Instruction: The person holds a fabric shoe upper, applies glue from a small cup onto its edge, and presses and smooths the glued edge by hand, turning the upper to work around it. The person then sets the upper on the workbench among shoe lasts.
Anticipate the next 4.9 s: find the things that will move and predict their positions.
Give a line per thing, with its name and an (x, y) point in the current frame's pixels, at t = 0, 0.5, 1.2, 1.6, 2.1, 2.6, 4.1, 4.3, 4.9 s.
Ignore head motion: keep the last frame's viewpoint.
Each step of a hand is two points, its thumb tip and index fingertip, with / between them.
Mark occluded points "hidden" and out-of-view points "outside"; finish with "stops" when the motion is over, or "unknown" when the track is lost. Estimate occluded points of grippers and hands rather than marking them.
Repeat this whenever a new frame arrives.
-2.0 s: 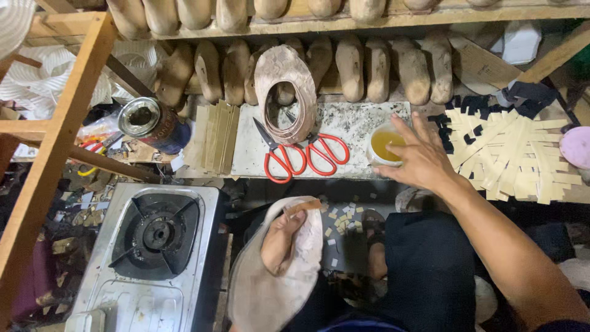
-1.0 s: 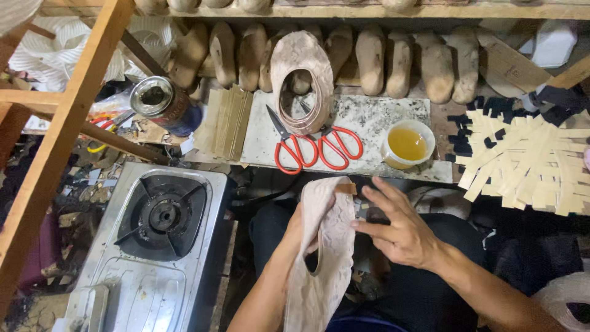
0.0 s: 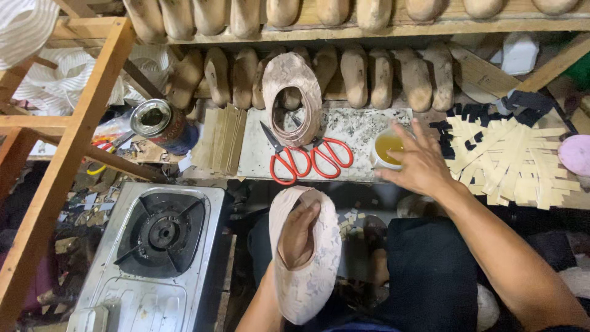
pale pink lace shoe upper: (312, 263) (328, 261) (330, 259) (334, 256) (320, 255) (328, 258) (325, 250) (321, 250) (329, 253)
left hand: (316, 206)/(324, 203) (325, 204)/(328, 191) (326, 203)/(327, 192) (339, 216)/(343, 220) (326, 224)/(337, 227) (337, 223)/(350, 221) (329, 224)/(340, 229) (324, 223)/(337, 226) (338, 225)/(352, 225)
right hand: (379, 173)/(388, 151) (365, 228)/(352, 209) (366, 224)/(347, 217) (356, 225)/(352, 195) (387, 169)/(396, 149) (366, 233)/(351, 215) (382, 174)/(390, 150) (392, 172)/(400, 153) (369, 241)/(351, 227)

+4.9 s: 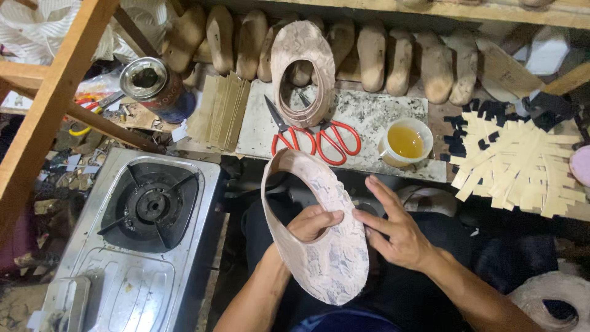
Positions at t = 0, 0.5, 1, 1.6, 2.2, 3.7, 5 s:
pale pink lace shoe upper: (324, 242) (309, 236) (317, 253) (316, 253) (318, 265) (318, 263) (315, 256)
left hand: (337, 215)/(351, 216) (318, 200)/(332, 207) (333, 225)/(345, 224) (327, 230)/(341, 228) (333, 243)/(349, 231) (333, 227)/(347, 223) (325, 216)/(337, 220)
right hand: (367, 233)/(351, 218) (374, 238)/(360, 231) (377, 177)/(380, 159) (387, 228)/(377, 211) (371, 237)/(360, 229) (376, 238)/(369, 224) (370, 232)/(360, 227)

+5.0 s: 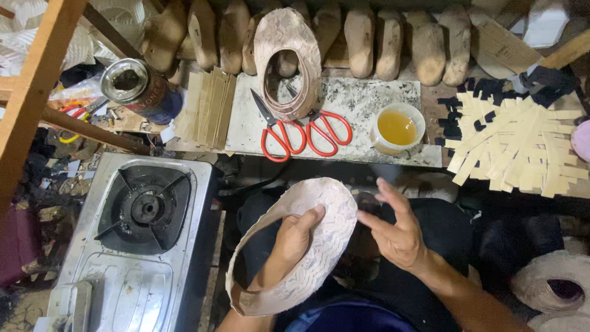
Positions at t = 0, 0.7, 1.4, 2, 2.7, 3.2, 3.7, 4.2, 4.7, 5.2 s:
pale pink lace shoe upper: (312, 249) (302, 226) (330, 233) (329, 231) (324, 225) (324, 224) (336, 233) (335, 226) (331, 217) (319, 210)
left hand: (320, 209)/(333, 212) (298, 192)/(301, 190) (328, 208)/(340, 184) (323, 202)/(328, 180) (326, 200)/(335, 215) (321, 201)/(332, 199) (338, 208)/(348, 215) (338, 203)/(343, 195) (330, 193)/(329, 211) (326, 204)/(332, 210)
right hand: (366, 222)/(355, 218) (382, 156)/(392, 128) (359, 200)/(347, 183) (367, 198)/(351, 195) (369, 161)/(374, 138) (383, 176)/(385, 169) (365, 211)/(351, 197) (371, 211)/(355, 207) (357, 226)/(355, 197) (386, 157)/(397, 147)

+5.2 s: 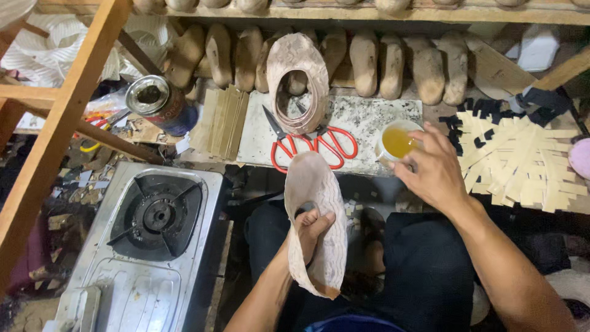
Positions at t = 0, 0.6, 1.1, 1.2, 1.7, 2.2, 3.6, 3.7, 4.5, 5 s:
pale pink lace shoe upper: (324, 221) (334, 216) (332, 210) (328, 204) (327, 221) (312, 209) (324, 197) (328, 198) (326, 205) (325, 202)
left hand: (332, 216)/(338, 221) (340, 219)/(351, 219) (339, 210)/(346, 211) (336, 207)/(340, 209) (336, 225)/(339, 227) (322, 219)/(330, 221) (342, 215)/(352, 219) stops
right hand: (390, 171)/(401, 162) (368, 232)/(354, 220) (371, 232)/(356, 225) (371, 237)/(353, 229) (369, 218)/(374, 180) (392, 166)/(403, 148) (378, 244)/(358, 234) (377, 244)/(359, 237) (365, 229)/(353, 209) (370, 255)/(353, 254)

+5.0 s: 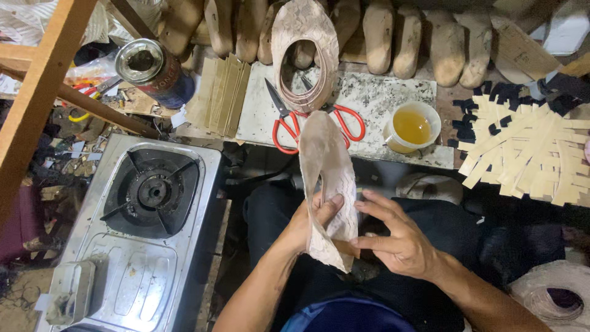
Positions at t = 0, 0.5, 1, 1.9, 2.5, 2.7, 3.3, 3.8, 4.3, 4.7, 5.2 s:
pale pink lace shoe upper: (332, 189) (338, 205) (319, 192) outside outside outside (469, 189) stops
pale pink lace shoe upper: (305, 43) (305, 43) (305, 43) (305, 43) (305, 43) (305, 43) (305, 43) (305, 43) (305, 43) (287, 64) (201, 145)
left hand: (339, 200)/(351, 200) (340, 208)/(351, 211) (320, 209)/(332, 207) (402, 262)/(416, 244) (398, 265)/(407, 256) (396, 266)/(404, 258) (406, 271)/(414, 263) (368, 201)/(370, 189) (306, 125)/(302, 109) (276, 133)/(278, 137) (251, 169)/(250, 172)
right hand: (370, 241)/(354, 239) (385, 207)/(374, 194) (338, 256)/(369, 210) (520, 312)/(572, 311) (470, 189)/(460, 191) (471, 182)/(462, 185) (415, 229)/(425, 225) (426, 246)/(435, 240) (465, 227)/(477, 213) (374, 248)/(393, 218) (399, 214)/(417, 188)

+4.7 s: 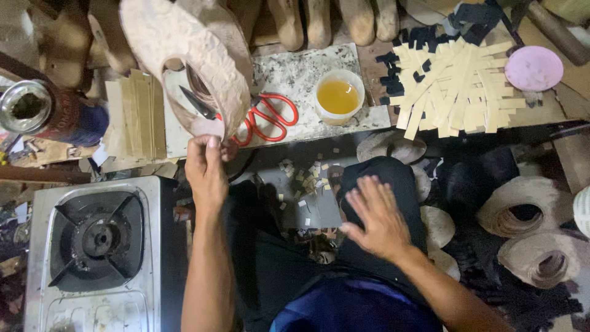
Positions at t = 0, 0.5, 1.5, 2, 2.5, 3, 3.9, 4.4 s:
pale pink lace shoe upper: (192, 65) (123, 176) (200, 208) (233, 210) (262, 247) (280, 254) (285, 230) (257, 243)
left hand: (213, 138)/(218, 141) (199, 182)/(200, 184) (219, 203)/(201, 204) (244, 201)/(253, 198) (277, 196)/(288, 190) (295, 195)/(302, 187) (276, 186)/(281, 176) (249, 186)/(263, 184)
right hand: (347, 220)/(357, 186) (359, 181)/(370, 151) (335, 230)/(336, 196) (327, 124)/(336, 93) (329, 186)/(321, 175) (336, 197)/(313, 194) (339, 162)/(324, 156) (338, 118)/(349, 107)

